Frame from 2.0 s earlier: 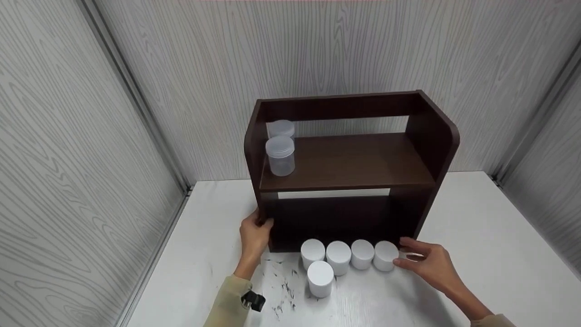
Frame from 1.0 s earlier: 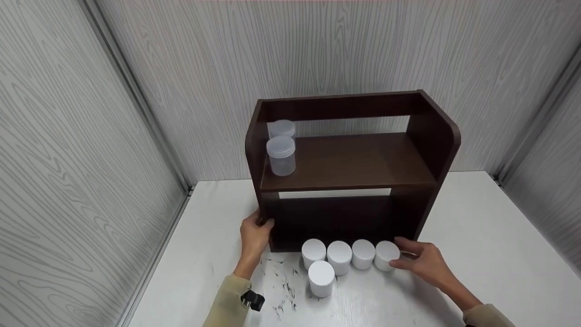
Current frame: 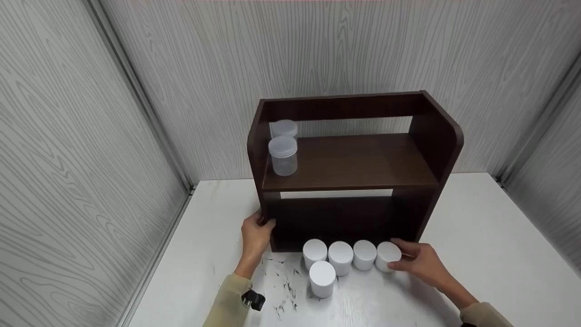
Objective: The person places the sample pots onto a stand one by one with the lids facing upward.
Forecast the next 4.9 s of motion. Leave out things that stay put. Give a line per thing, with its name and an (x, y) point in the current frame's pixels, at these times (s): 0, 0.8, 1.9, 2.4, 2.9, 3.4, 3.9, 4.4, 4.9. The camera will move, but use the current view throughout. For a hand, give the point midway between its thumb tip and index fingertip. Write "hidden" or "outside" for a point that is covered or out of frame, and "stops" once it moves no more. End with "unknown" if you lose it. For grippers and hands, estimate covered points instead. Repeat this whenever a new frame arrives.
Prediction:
white lidded sample pot: (389, 256) (390, 257) (391, 256) (392, 255) (390, 253) (383, 249) (377, 243) (370, 232) (363, 215)
right hand: (386, 246) (388, 248) (388, 248) (389, 247) (387, 244) (380, 241) (374, 235) (367, 223) (360, 205)

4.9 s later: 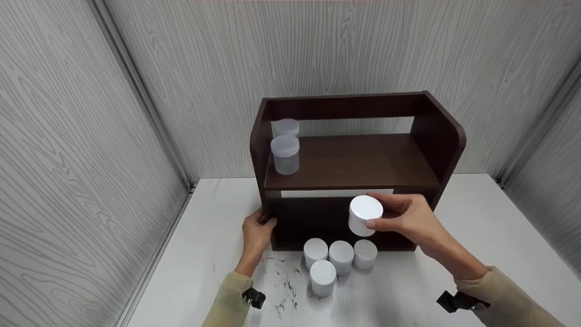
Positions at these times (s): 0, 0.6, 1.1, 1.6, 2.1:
white lidded sample pot: (365, 214) (353, 183) (338, 158) (330, 144) (323, 137)
right hand: (362, 205) (350, 173) (335, 147) (327, 132) (320, 126)

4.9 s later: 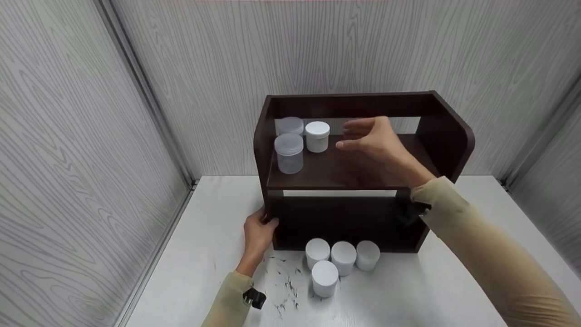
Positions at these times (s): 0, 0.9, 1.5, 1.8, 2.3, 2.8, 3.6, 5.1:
right hand: (336, 131) (370, 206) (379, 242) (375, 246) (368, 247) stops

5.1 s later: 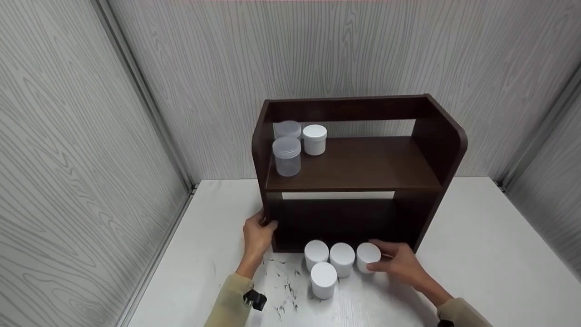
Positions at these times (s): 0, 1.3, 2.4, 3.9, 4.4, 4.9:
white lidded sample pot: (368, 257) (373, 251) (370, 238) (357, 164) (351, 146) (346, 140)
right hand: (364, 249) (369, 242) (365, 229) (353, 154) (348, 135) (342, 127)

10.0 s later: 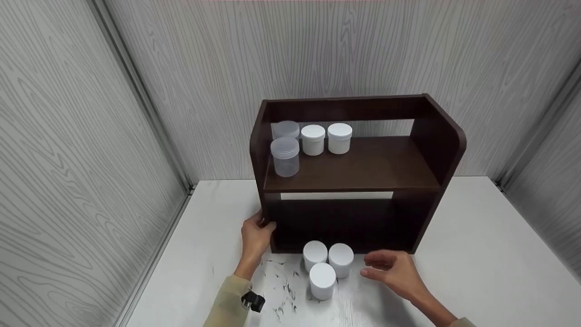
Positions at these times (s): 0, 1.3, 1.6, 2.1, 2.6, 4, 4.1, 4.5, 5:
white lidded sample pot: (340, 260) (341, 259) (341, 260) (344, 261) (346, 263) (351, 264) (352, 263) (357, 259) (359, 254)
right hand: (358, 259) (340, 250) (338, 251) (341, 252) (343, 254) (348, 253) (350, 253) (353, 249) (355, 245)

